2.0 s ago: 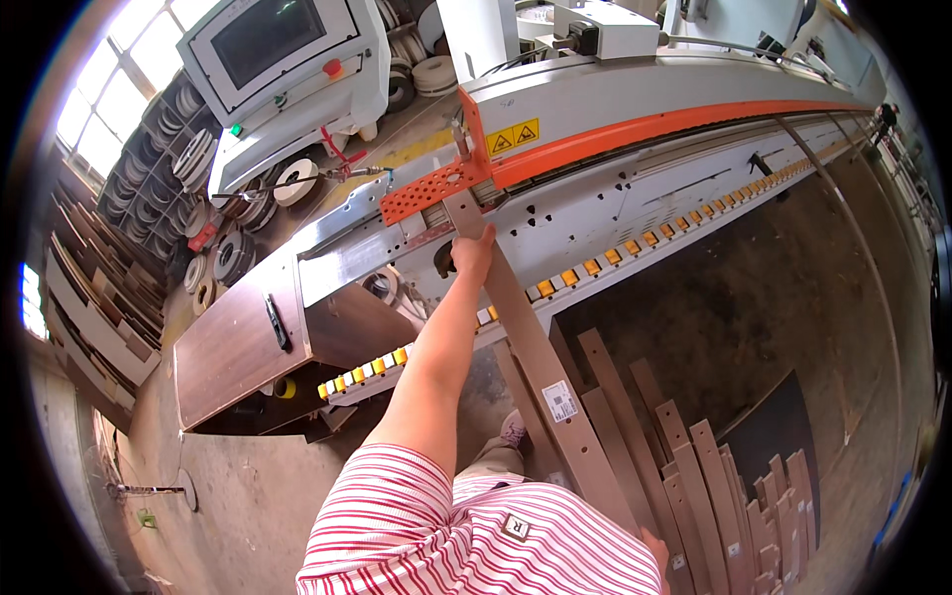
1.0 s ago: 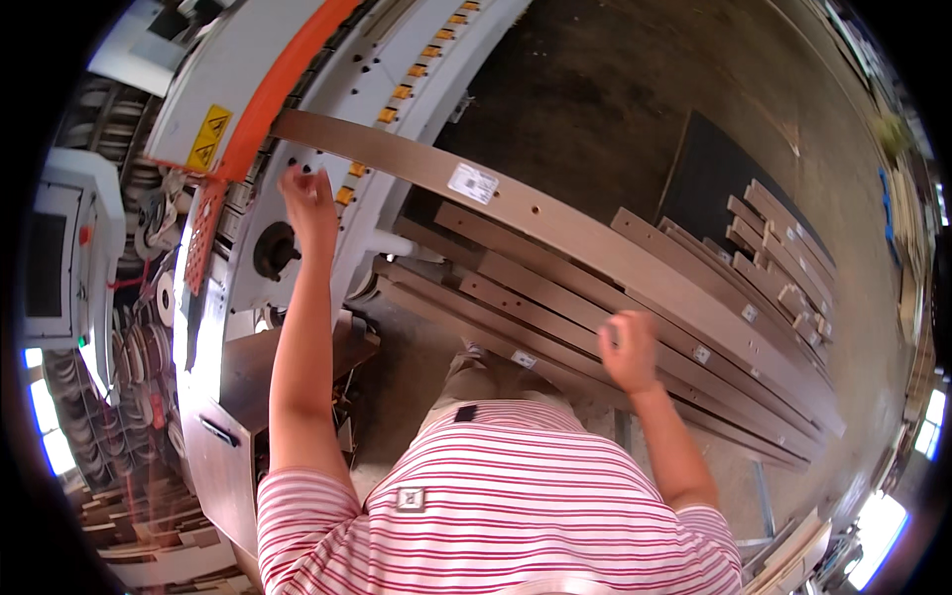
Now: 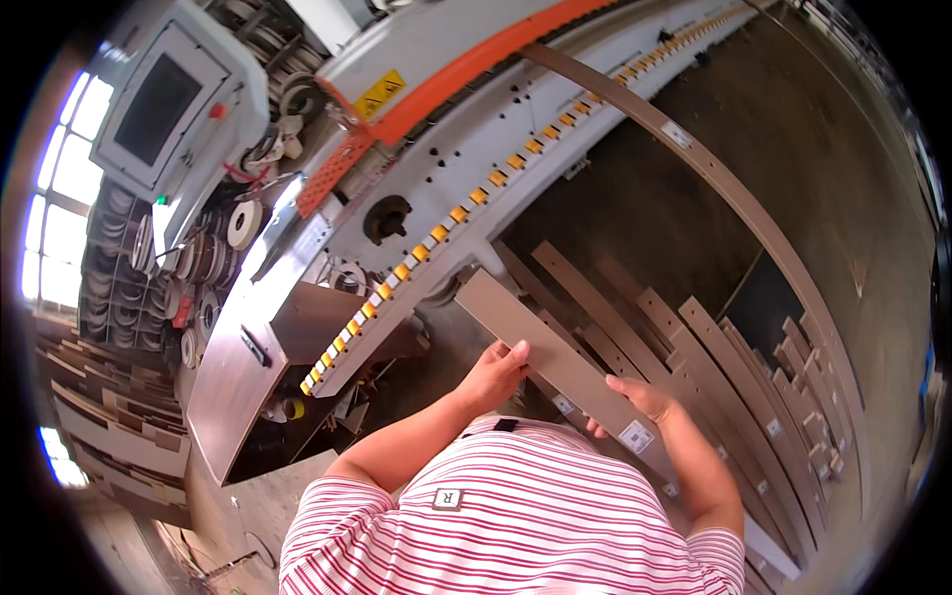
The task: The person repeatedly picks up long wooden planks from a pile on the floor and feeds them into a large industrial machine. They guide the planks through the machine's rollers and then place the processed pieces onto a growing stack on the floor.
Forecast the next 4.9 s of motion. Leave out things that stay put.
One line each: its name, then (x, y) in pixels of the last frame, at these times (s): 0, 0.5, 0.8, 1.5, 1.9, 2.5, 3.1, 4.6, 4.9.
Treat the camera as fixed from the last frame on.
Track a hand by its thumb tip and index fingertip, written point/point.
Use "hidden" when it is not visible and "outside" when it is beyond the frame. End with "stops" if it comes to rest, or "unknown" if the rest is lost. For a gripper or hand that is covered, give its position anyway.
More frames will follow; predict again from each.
long brown wooden plank: (583, 384) (525, 356) (509, 338) (483, 314) (485, 288) (692, 52) stops
long brown wooden plank: (624, 384) (624, 384) (624, 384) (624, 384) (624, 384) (624, 384) (621, 403) (495, 317) (484, 308)
left hand: (519, 340)/(532, 328) (401, 213)/(390, 228) (405, 190)/(377, 218) (407, 181)/(392, 202) (414, 174)/(402, 191) (470, 157)/(450, 151) (468, 347)/(467, 342) (404, 180)/(393, 198) (400, 180)/(391, 195)
right hand: (610, 380)/(591, 406) (650, 440)/(662, 447) (631, 429)/(655, 435) (619, 424)/(650, 438) (631, 414)/(661, 428) (654, 374)/(671, 359) (610, 406)/(617, 391) (608, 416)/(634, 413) (607, 418)/(636, 434)

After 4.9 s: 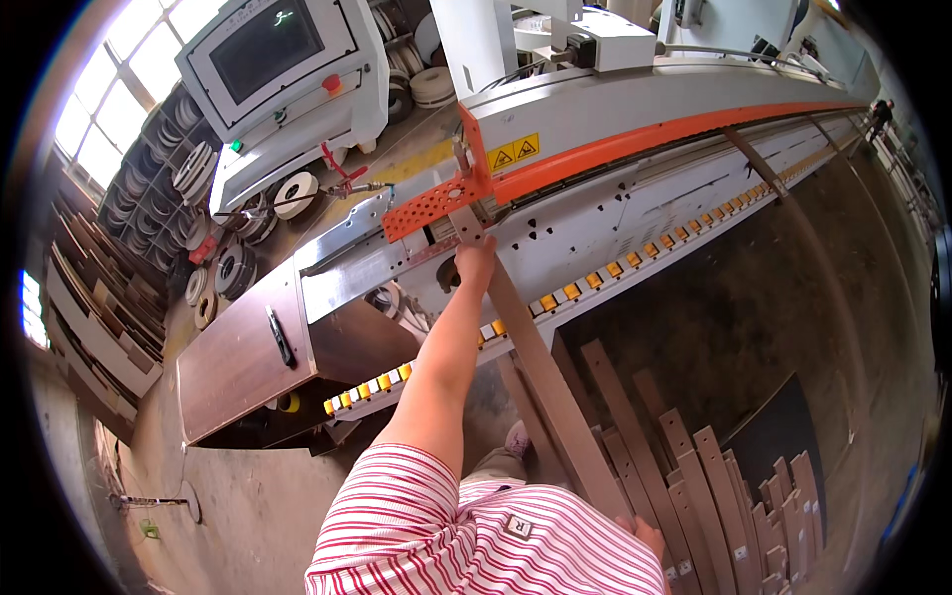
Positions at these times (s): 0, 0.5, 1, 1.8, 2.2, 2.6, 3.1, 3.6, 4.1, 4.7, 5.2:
long brown wooden plank: (565, 414) (584, 399) (653, 383) (843, 253) stops
long brown wooden plank: hidden hidden hidden (585, 520) (580, 519) (618, 480) (576, 451) (559, 434) (568, 410) (565, 416) (580, 410)
left hand: (489, 238)/(473, 246) (506, 230)/(487, 240) (545, 213)/(533, 204) (461, 449)/(464, 435) (483, 431)/(481, 425) (550, 346)/(558, 341) (512, 261)/(512, 264) (493, 250)/(460, 259) (493, 244)/(472, 253) (487, 239)/(475, 249) (503, 231)/(491, 238)
right hand: (615, 520)/(632, 537) (637, 514)/(651, 524) (691, 466)/(702, 469) (559, 512)/(572, 496) (574, 521)/(583, 511) (624, 551)/(646, 532) (621, 570)/(629, 573) (612, 538)/(625, 548) (617, 507)/(638, 514) (606, 512)/(630, 529) (626, 504)/(646, 510)

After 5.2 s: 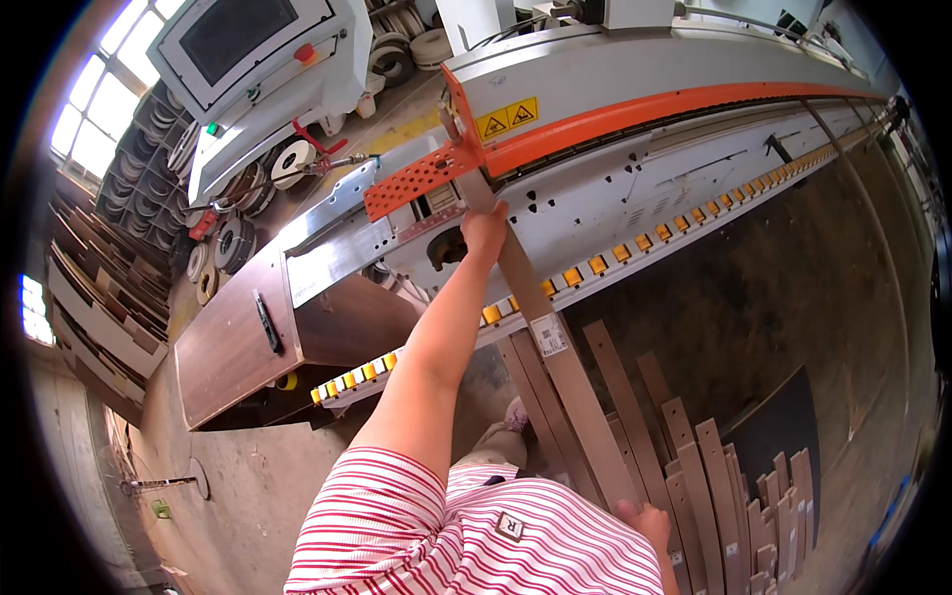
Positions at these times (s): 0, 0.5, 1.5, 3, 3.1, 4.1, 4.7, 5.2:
long brown wooden plank: (580, 399) (653, 392) (884, 390) (884, 390) (884, 390) (884, 390) (884, 390) hidden
long brown wooden plank: hidden hidden (604, 493) (637, 580) (632, 577) (562, 433) (585, 415) (692, 410)
left hand: (503, 204)/(491, 210) (557, 184)/(536, 182) (467, 415)/(467, 404) (526, 255)/(518, 257) (527, 253)/(514, 255) (497, 219)/(480, 227) (511, 212)/(495, 221) (567, 193)/(544, 197)
right hand: (619, 504)/(640, 508) (682, 464)/(701, 463) (577, 481)/(586, 477) (620, 572)/(622, 574) (619, 572)/(622, 575) (619, 534)/(636, 538) (635, 531)/(647, 542) (696, 486)/(716, 481)

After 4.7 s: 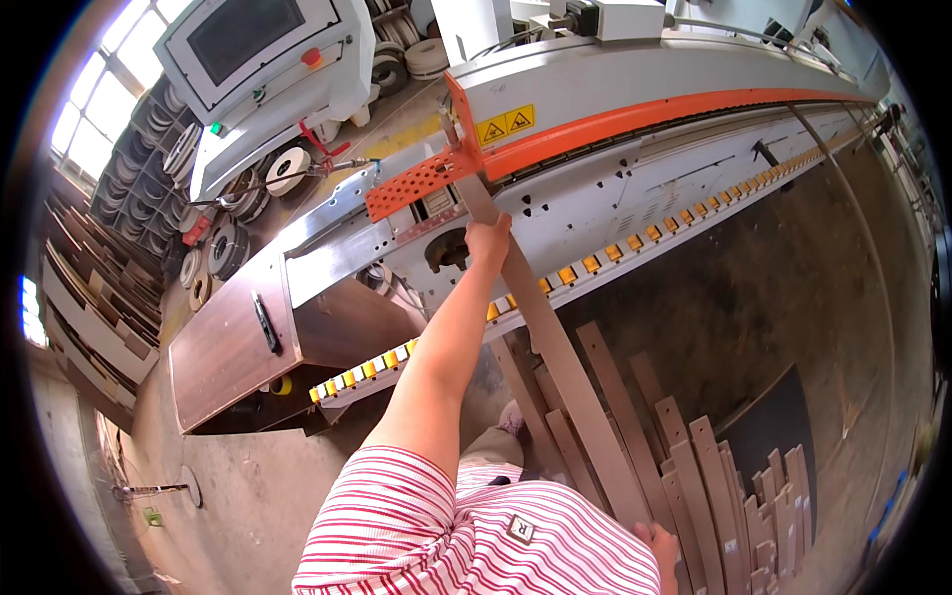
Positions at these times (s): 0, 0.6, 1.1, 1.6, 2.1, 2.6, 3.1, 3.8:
long brown wooden plank: (583, 405) (686, 398) (845, 350) stops
long brown wooden plank: hidden hidden (629, 494) (744, 527) (574, 475) (561, 439) (561, 415) (649, 402)
left hand: (507, 215)/(491, 225) (560, 197)/(538, 202) (490, 408)/(494, 395) (549, 416)/(552, 412) (494, 248)/(472, 253) (492, 226)/(469, 236) (494, 223)/(473, 232) (543, 194)/(524, 194)
right hand: (634, 525)/(646, 537) (693, 477)/(713, 472) (571, 473)/(577, 467) (577, 474)/(585, 463) (614, 562)/(620, 571) (618, 530)/(629, 544) (625, 526)/(635, 544) (687, 491)/(691, 499)

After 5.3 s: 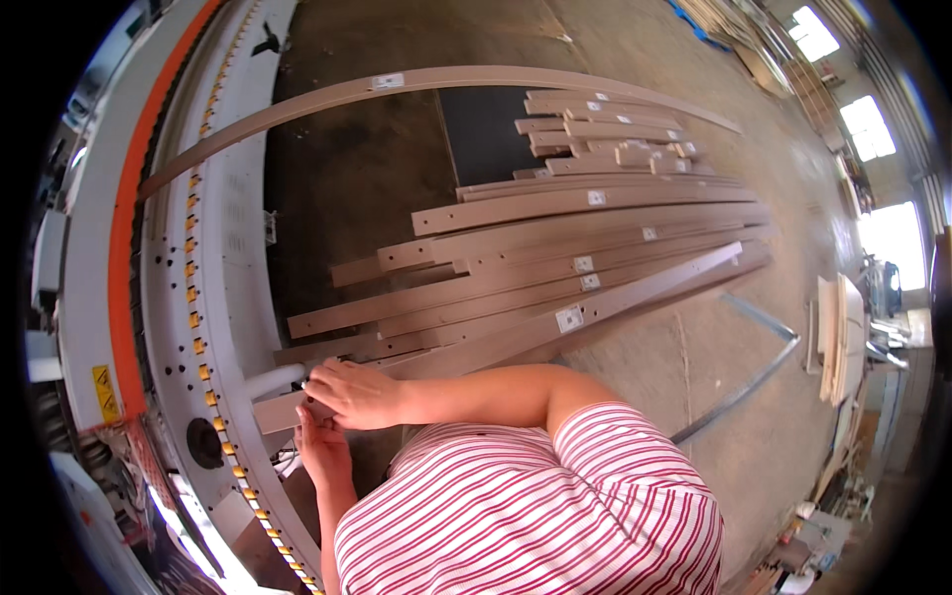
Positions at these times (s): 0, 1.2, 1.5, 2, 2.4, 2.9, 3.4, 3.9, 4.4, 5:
long brown wooden plank: (513, 339) (283, 441) (281, 439) (279, 397) (198, 55) stops
long brown wooden plank: hidden hidden hidden hidden (415, 398) (473, 376) (478, 365) (399, 375) (425, 386) (348, 389)
left hand: (297, 417)/(305, 399) (186, 409)/(198, 425) (182, 411)/(195, 426) (175, 386)/(189, 402) (176, 373)/(184, 383) (216, 432)/(217, 435) (217, 430)/(222, 433) (217, 419)/(226, 404) (184, 410)/(192, 409) (193, 409)/(203, 434)
right hand: (345, 418)/(321, 392) (419, 372)/(454, 352) (423, 370)/(458, 350) (414, 341)/(452, 323) (390, 310)/(389, 293) (463, 387)/(454, 371) (494, 367)/(484, 350) (483, 377)/(474, 347) (533, 360)/(544, 349) (498, 365)/(527, 346)

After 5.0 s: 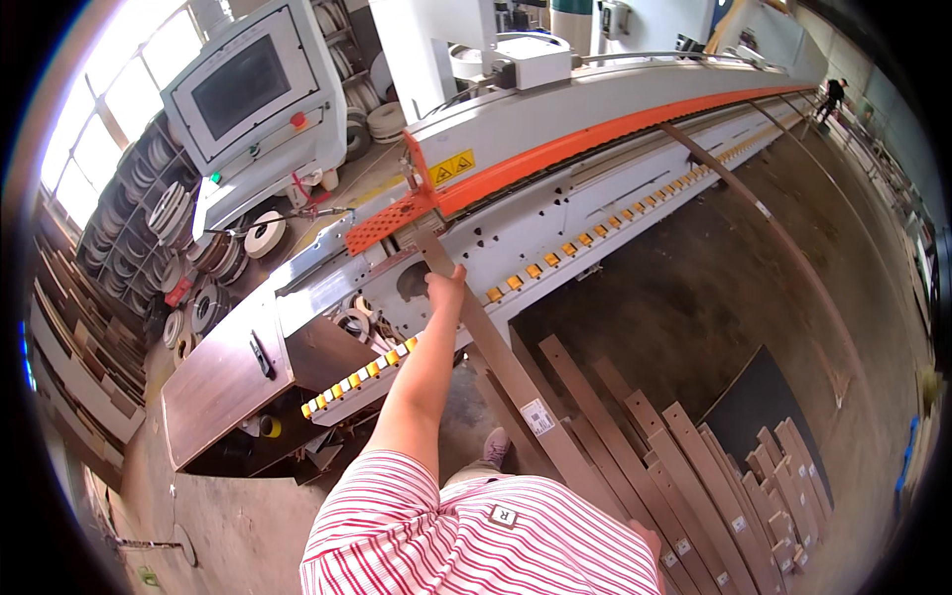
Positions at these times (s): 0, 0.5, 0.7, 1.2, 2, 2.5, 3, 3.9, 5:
long brown wooden plank: (538, 416) (528, 396) (531, 399) (536, 407) (634, 382) stops
long brown wooden plank: hidden hidden hidden hidden (582, 496) (561, 498) (609, 500) (556, 429) (526, 391)
left hand: (461, 266)/(434, 277) (453, 257)/(432, 268) (452, 255)/(432, 267) (455, 254)/(438, 265) (481, 296)/(467, 284) (474, 303)/(462, 294) (446, 292)/(455, 289) (471, 267)/(449, 274) (449, 254)/(434, 265)
right hand: (611, 527)/(631, 540) (592, 492)/(614, 503) (594, 494)/(616, 504) (598, 497)/(620, 511) (572, 492)/(588, 481) (550, 491)/(556, 484) (597, 503)/(612, 488) (611, 537)/(624, 547) (586, 479)/(606, 492)

